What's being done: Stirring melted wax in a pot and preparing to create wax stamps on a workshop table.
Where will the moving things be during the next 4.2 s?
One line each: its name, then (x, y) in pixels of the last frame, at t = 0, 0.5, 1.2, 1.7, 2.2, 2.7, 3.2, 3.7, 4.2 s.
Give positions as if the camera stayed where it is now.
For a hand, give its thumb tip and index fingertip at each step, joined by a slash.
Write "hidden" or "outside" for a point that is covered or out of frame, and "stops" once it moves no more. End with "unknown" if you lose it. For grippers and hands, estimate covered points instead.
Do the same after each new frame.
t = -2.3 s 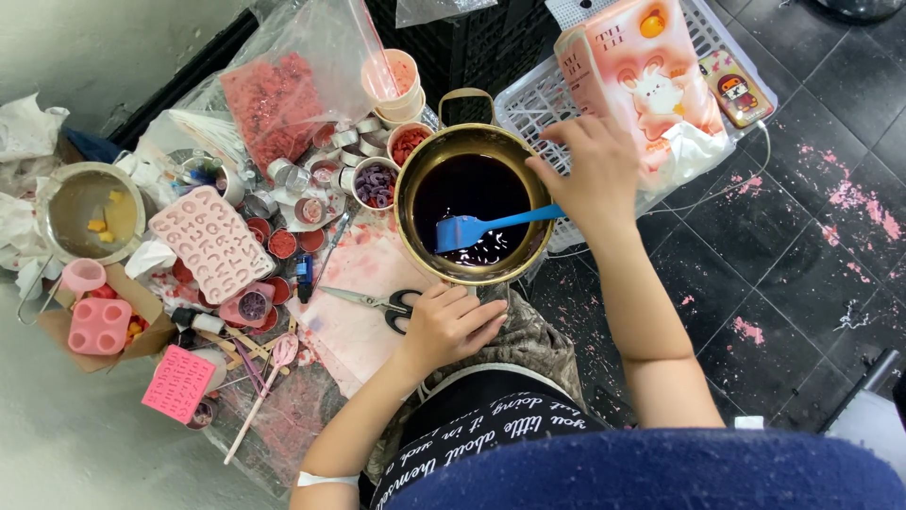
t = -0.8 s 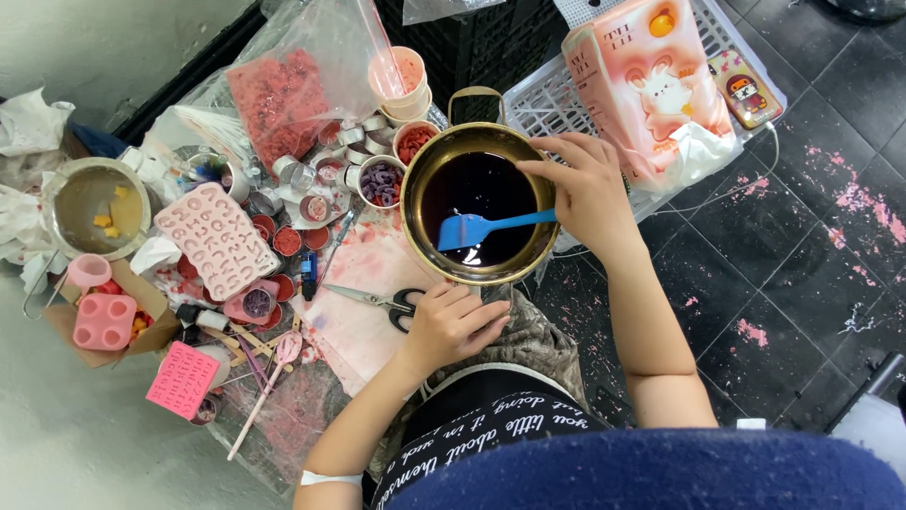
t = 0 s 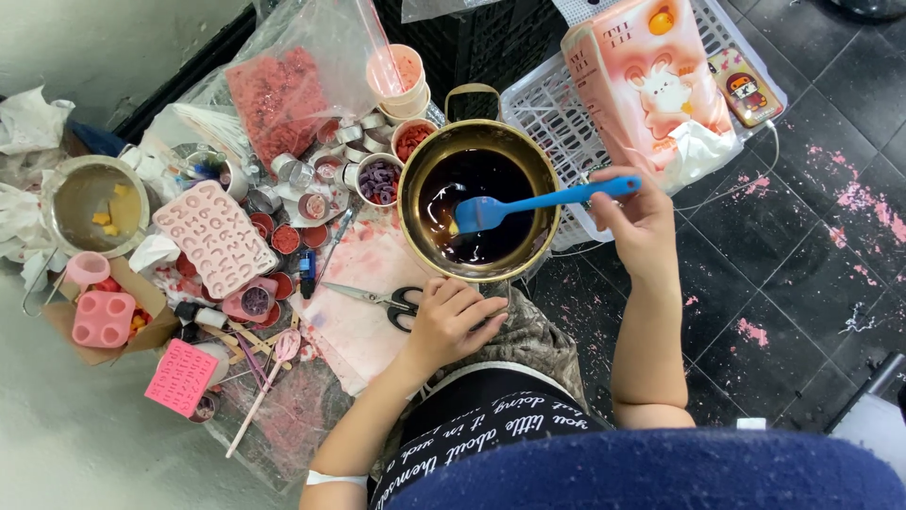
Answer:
blue silicone spatula: (545, 201) (578, 189) (562, 165) (563, 178) (560, 170) (552, 177) (542, 180) (529, 181) (501, 225)
right hand: (596, 196)/(597, 180) (590, 192)/(615, 176) (579, 169)/(594, 166) (565, 187)/(598, 181) (564, 176)/(590, 173) (559, 194)/(579, 188) (540, 196)/(572, 190) (533, 200)/(555, 197) (519, 260)/(519, 257)

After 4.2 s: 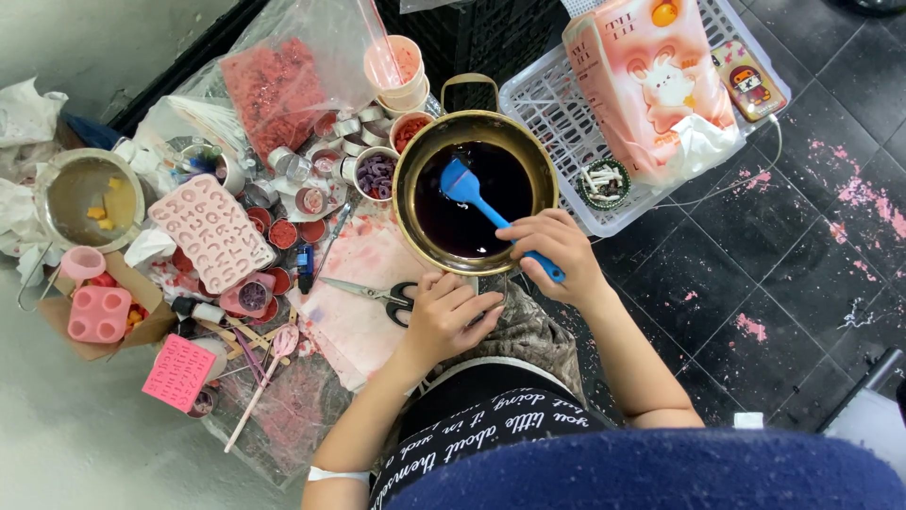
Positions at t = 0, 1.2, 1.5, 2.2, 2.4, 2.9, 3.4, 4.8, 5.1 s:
blue silicone spatula: (500, 221) (549, 192) (546, 202) (524, 226) (526, 224) (530, 197) (541, 210) (564, 191) (553, 219)
left hand: (498, 306)/(497, 298) (432, 297)/(418, 276) (425, 282)/(415, 264) (472, 221)/(470, 215) (455, 213)/(453, 204) (423, 222)/(427, 205) (428, 276)/(388, 239) (471, 311)/(452, 307) (472, 311)/(453, 303)
right hand: (518, 257)/(518, 254) (680, 187)/(616, 206) (669, 188)/(606, 201) (643, 230)/(574, 239) (643, 233)/(576, 240) (563, 211)/(550, 224) (591, 211)/(567, 230) (575, 167)/(582, 173) (563, 190)/(568, 202)

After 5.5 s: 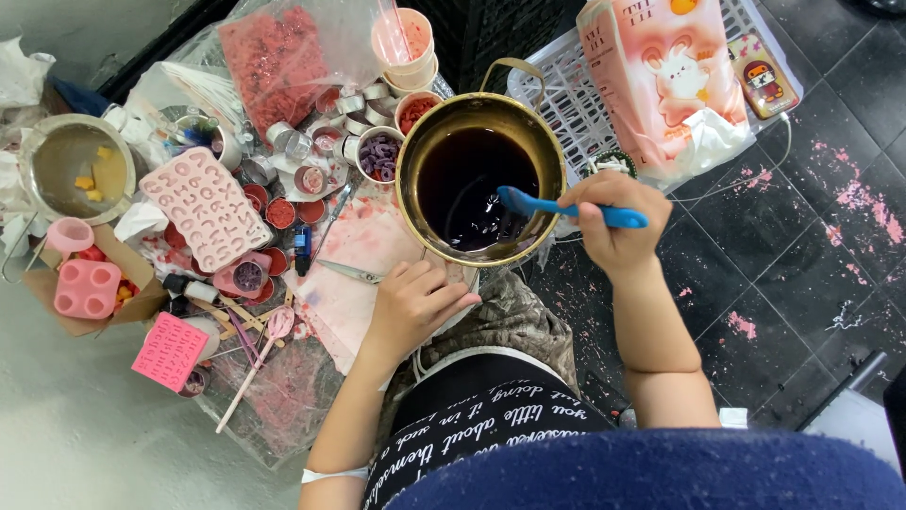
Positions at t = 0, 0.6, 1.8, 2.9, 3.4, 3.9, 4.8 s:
blue silicone spatula: (568, 211) (560, 221) (573, 179) (512, 203) (540, 214) (513, 254) (591, 176)
left hand: (477, 301)/(460, 295) (480, 298)/(462, 293) (479, 295)/(459, 294) (459, 289)/(446, 282) (432, 273)/(419, 268) (430, 269)/(418, 264) (451, 280)/(429, 281)
right hand: (581, 194)/(582, 199) (548, 214)/(564, 219) (583, 180)/(601, 163) (517, 240)/(533, 231) (563, 224)/(561, 234) (557, 273)/(538, 269) (614, 153)/(622, 161)

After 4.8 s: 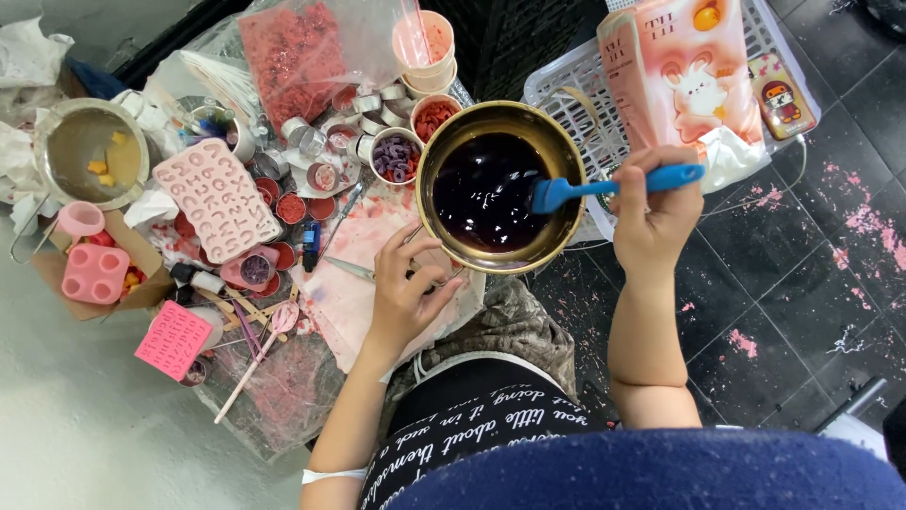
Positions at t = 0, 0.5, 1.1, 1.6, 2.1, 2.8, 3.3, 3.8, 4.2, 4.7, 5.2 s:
blue silicone spatula: (609, 186) (577, 137) (496, 144) (492, 201) (574, 166) (553, 133) (482, 179) (505, 212) (578, 211) (572, 231) (535, 214)
left hand: (462, 280)/(440, 280) (452, 281)/(438, 283) (449, 279)/(434, 280) (449, 279)/(433, 279) (446, 278)/(431, 280) (445, 278)/(430, 280) (444, 276)/(428, 277) (447, 273)/(429, 273) (451, 272)/(428, 276) (453, 275)/(430, 278) (413, 279)/(360, 238)
right hand: (634, 164)/(641, 173) (602, 131)/(613, 118) (520, 135)/(516, 125) (510, 198)/(503, 189) (607, 157)/(619, 148) (571, 128)/(579, 114) (498, 175)/(498, 169) (528, 211)/(515, 213) (645, 222)/(610, 206) (632, 212)/(604, 240) (565, 219)/(572, 232)

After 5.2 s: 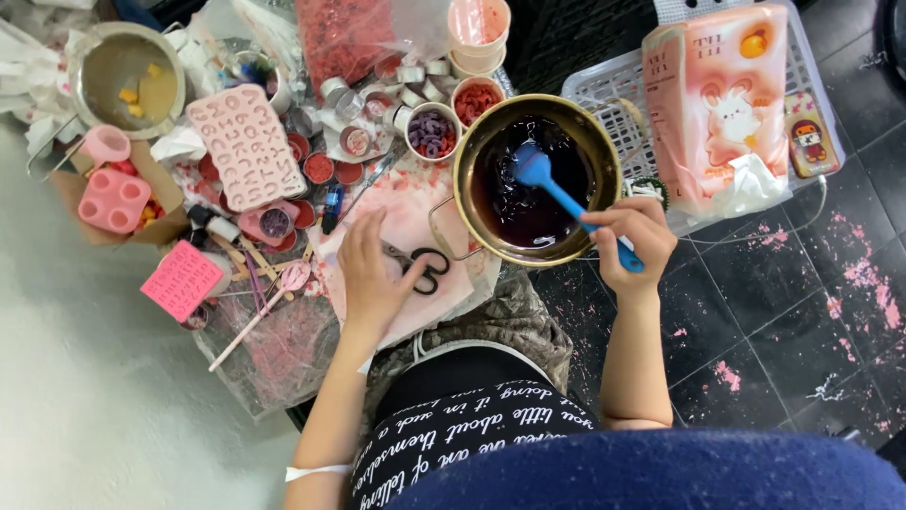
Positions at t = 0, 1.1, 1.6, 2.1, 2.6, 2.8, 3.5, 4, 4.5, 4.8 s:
blue silicone spatula: (576, 210) (548, 199) (548, 199) (542, 207) (528, 216) stops
gold two-handled pot: (537, 180) (537, 180) (537, 180) (537, 180) (537, 180) (537, 180) (535, 175) (508, 194) (419, 239) (390, 261)
black-handled scissors: (403, 259) (333, 282) (333, 282) (333, 282) (333, 282) (333, 282) (333, 282) (333, 282) (326, 296) (304, 303)
pink-stained paper towel: (408, 255) (414, 245) (406, 236) stops
left hand: (430, 260)/(384, 211) (392, 296)/(382, 256) (421, 301)/(421, 289) (464, 211)/(444, 185) (452, 236)/(451, 226) (470, 278)/(464, 261) (413, 267)/(394, 240) (440, 274)/(407, 226) (347, 286)/(328, 267) (318, 297)/(304, 279)
right hand: (598, 220)/(598, 236) (585, 212)/(589, 224) (578, 219)/(585, 227) (566, 233)/(574, 235) (675, 176)/(667, 166) (668, 84)/(653, 90) (661, 158)/(642, 177) (634, 198)/(612, 212) (545, 240)/(528, 257) (506, 257)/(496, 270)

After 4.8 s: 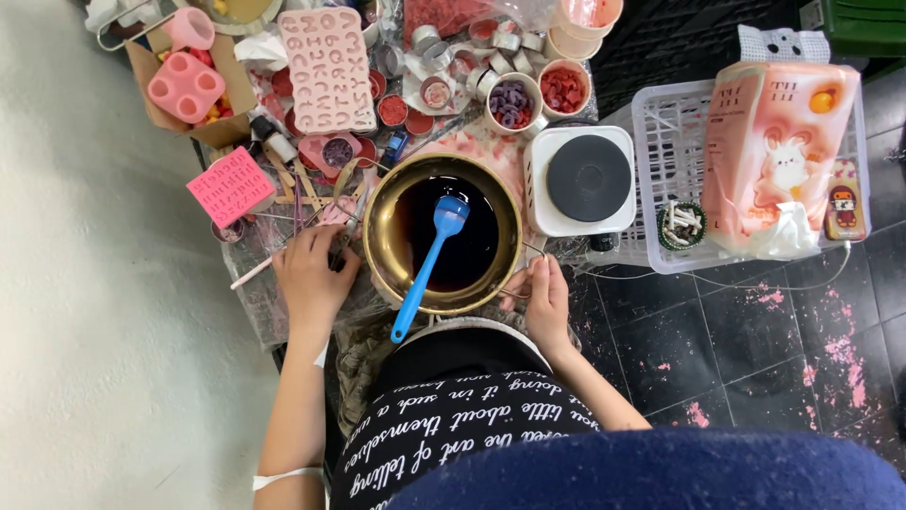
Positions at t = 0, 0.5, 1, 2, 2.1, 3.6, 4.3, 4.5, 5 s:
blue silicone spatula: (429, 265) (429, 265) (406, 279) (452, 266) (443, 276) (513, 256) stops
black-handled scissors: (341, 249) (325, 267) (299, 281) stops
bright pink alphabet mold: (231, 186) (231, 186) (231, 186) (231, 186) (231, 186) (373, 234) (377, 231) stops
left hand: (347, 249)/(340, 227) (348, 258)/(338, 244) (370, 267)/(359, 261) (226, 230)/(200, 228) (205, 224)/(174, 219) (371, 250)/(345, 240) (368, 264)/(343, 207) (367, 265)/(348, 201) (378, 261)/(365, 225)
right hand: (542, 263)/(527, 272) (519, 260)/(513, 279) (422, 338)/(410, 308) (516, 271)/(516, 274) (508, 276)/(507, 282) (561, 255)/(560, 251) stops

